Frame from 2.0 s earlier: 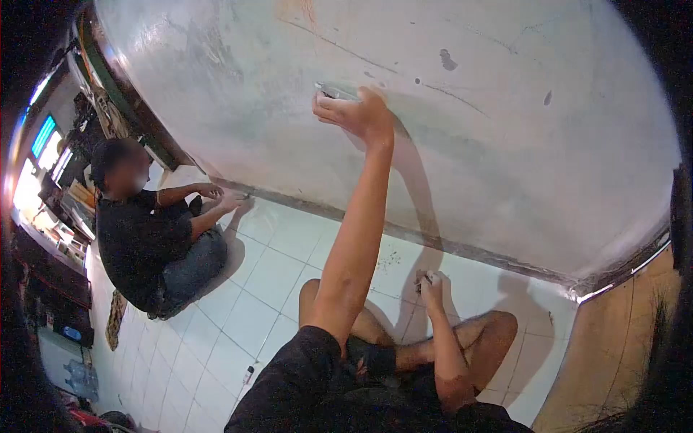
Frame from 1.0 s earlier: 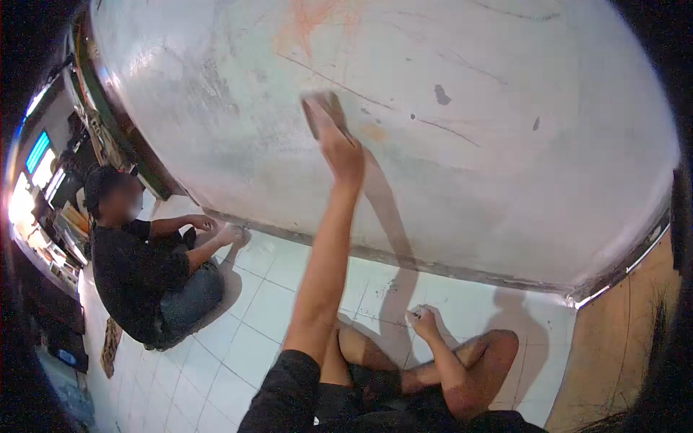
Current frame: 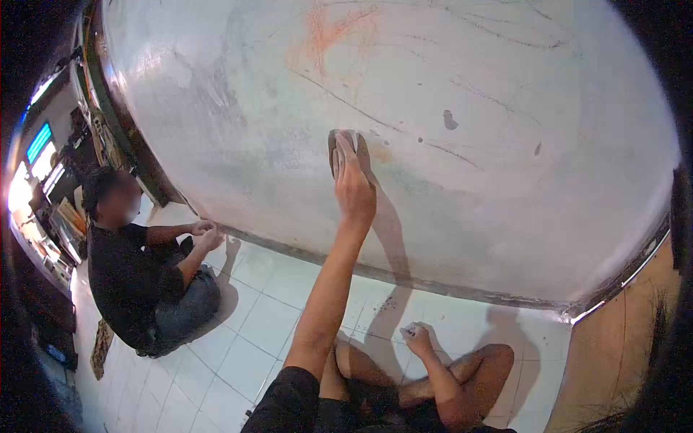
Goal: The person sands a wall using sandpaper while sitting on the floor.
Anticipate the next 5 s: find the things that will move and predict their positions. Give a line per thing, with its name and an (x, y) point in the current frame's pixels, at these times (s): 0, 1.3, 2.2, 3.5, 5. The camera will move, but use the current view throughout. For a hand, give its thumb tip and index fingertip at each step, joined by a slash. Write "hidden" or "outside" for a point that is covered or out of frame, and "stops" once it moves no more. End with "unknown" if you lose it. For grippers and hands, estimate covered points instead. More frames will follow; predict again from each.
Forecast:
folded gray sandpaper: (341, 150) (295, 93) (331, 146) (363, 263) (389, 326)
left hand: (354, 156)/(334, 131) (316, 102)/(293, 81) (351, 155)/(329, 135) (369, 272)/(368, 252) (394, 326)/(397, 323)

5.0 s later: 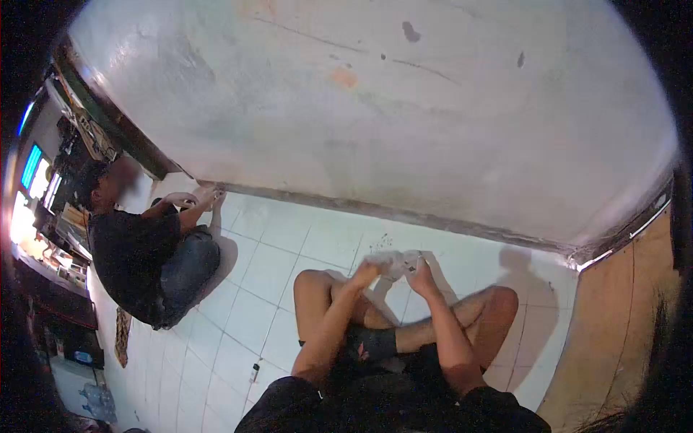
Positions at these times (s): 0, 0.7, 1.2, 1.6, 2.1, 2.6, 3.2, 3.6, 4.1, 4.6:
folded gray sandpaper: (383, 263) (315, 79) (306, 82) (256, 25) (307, 84) (302, 77) (303, 82) (310, 82) stops
cigarette: (413, 266) (413, 262) (409, 263) (411, 266) (411, 280) (544, 343) (558, 287) (563, 293) (558, 309) (545, 350)
left hand: (388, 263)/(391, 259) (338, 83)/(310, 64) (331, 88)/(301, 69) (282, 23)/(245, 12) (326, 93)/(313, 70) (327, 88)/(296, 64) (326, 93)/(299, 66) (334, 93)/(302, 67) stops
right hand: (401, 267)/(407, 258) (405, 262)/(413, 255) (402, 263)/(409, 257) (405, 264)/(412, 259) (403, 283)/(406, 278) (541, 336)/(545, 333) (552, 289)/(559, 286) (563, 290)/(563, 288) (557, 306)/(557, 303) (539, 352)/(554, 346)

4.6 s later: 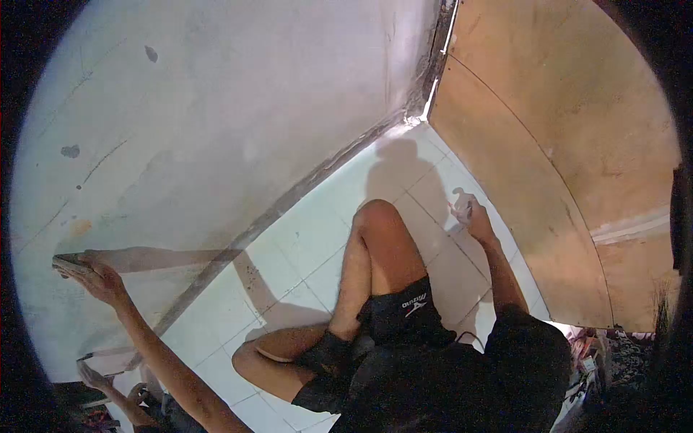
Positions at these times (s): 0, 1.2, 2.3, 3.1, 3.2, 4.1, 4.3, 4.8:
folded gray sandpaper: (70, 263) (73, 266) (68, 271) (68, 272) (67, 272) (65, 239) stops
cigarette: (460, 207) (440, 245) (458, 305) (448, 294) (449, 294) (514, 412) (520, 409) (448, 234)
left hand: (85, 254)/(59, 258) (93, 256)/(64, 260) (81, 259)/(56, 265) (79, 263)/(57, 264) (78, 263)/(57, 265) (79, 224)/(53, 235) stops
right hand: (458, 213)/(464, 196) (438, 253)/(443, 240) (456, 309)/(459, 304) (447, 305)/(448, 298) (447, 303)/(449, 296) (526, 386)/(526, 374) (531, 406)/(549, 409) (536, 427)/outside

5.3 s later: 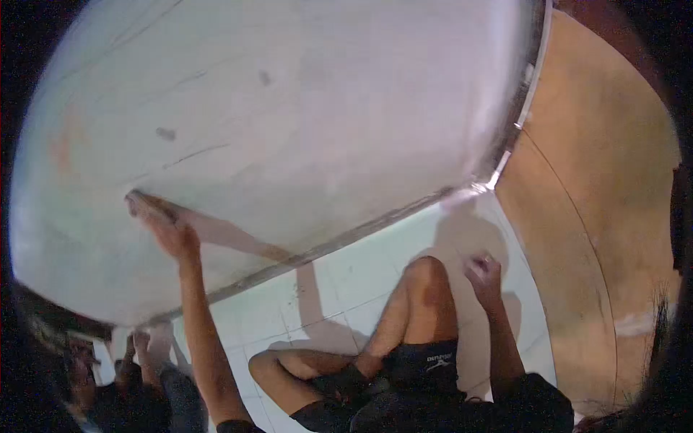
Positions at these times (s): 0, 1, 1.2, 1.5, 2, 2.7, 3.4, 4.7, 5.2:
folded gray sandpaper: (144, 205) (146, 208) (120, 193) (189, 212) (207, 240) (313, 300) (310, 294) (166, 209) (171, 213)
cigarette: (476, 265) (495, 291) (457, 265) (333, 289) (336, 287) (329, 298) (326, 310) (333, 301) (331, 305)
left hand: (165, 204)/(139, 194) (169, 208)/(142, 196) (145, 190)/(116, 186) (208, 211)/(181, 195) (228, 245)/(204, 231) (306, 301)/(311, 295) (314, 300)/(323, 293) (337, 305)/(337, 303) (336, 309)/(334, 307)
right hand: (474, 273)/(478, 271) (482, 291)/(489, 288) (443, 266)/(449, 262) (328, 293)/(331, 285) (330, 289)/(333, 283) (322, 297)/(318, 285) (305, 292)/(306, 282) (189, 210)/(162, 204) (186, 209)/(156, 207)

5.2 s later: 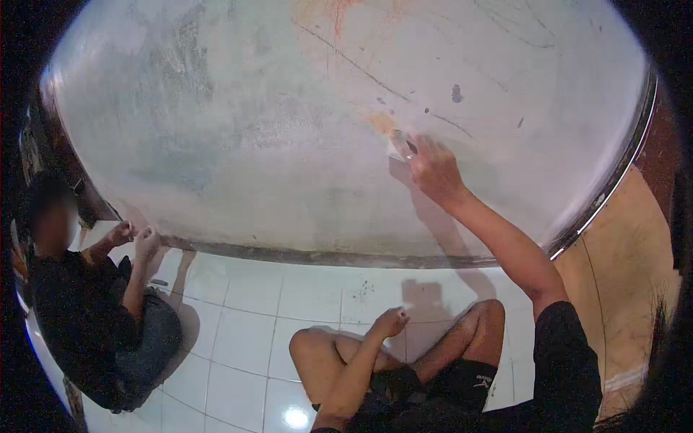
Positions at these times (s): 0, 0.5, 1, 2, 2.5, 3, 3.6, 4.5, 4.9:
folded gray sandpaper: (398, 146) (400, 150) (407, 157) (401, 145) (401, 162) (373, 141) (369, 127) (338, 98) (333, 90)
right hand: (412, 154)/(393, 129) (407, 166)/(400, 139) (405, 171)/(403, 146) (407, 167)/(399, 137) (395, 169)/(396, 141) (375, 153)/(367, 123) (376, 140)/(364, 112) (360, 113)/(341, 91) (345, 114)/(334, 87)

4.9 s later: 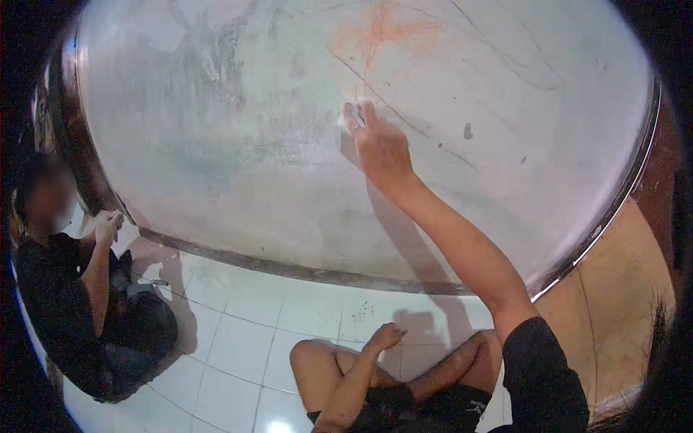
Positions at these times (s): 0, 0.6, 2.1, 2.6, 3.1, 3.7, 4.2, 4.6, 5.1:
folded gray sandpaper: (353, 117) (362, 224) (385, 312) (373, 150) (363, 104) (360, 97) (341, 83) (371, 135) (375, 144)
cigarette: (401, 330) (394, 325) (436, 314) (421, 316) (414, 320) stops
left hand: (407, 332)/(396, 335) (400, 325)/(393, 326) (389, 309)/(390, 305) (388, 158)/(371, 132) (387, 120)/(359, 89) (386, 117)/(358, 87) (367, 99)/(341, 70) (390, 149)/(364, 120) (398, 156)/(369, 125)
right hand: (362, 142)/(355, 115) (372, 240)/(366, 223) (417, 329)/(426, 312) (416, 316)/(418, 312) (408, 319)/(410, 315) stops

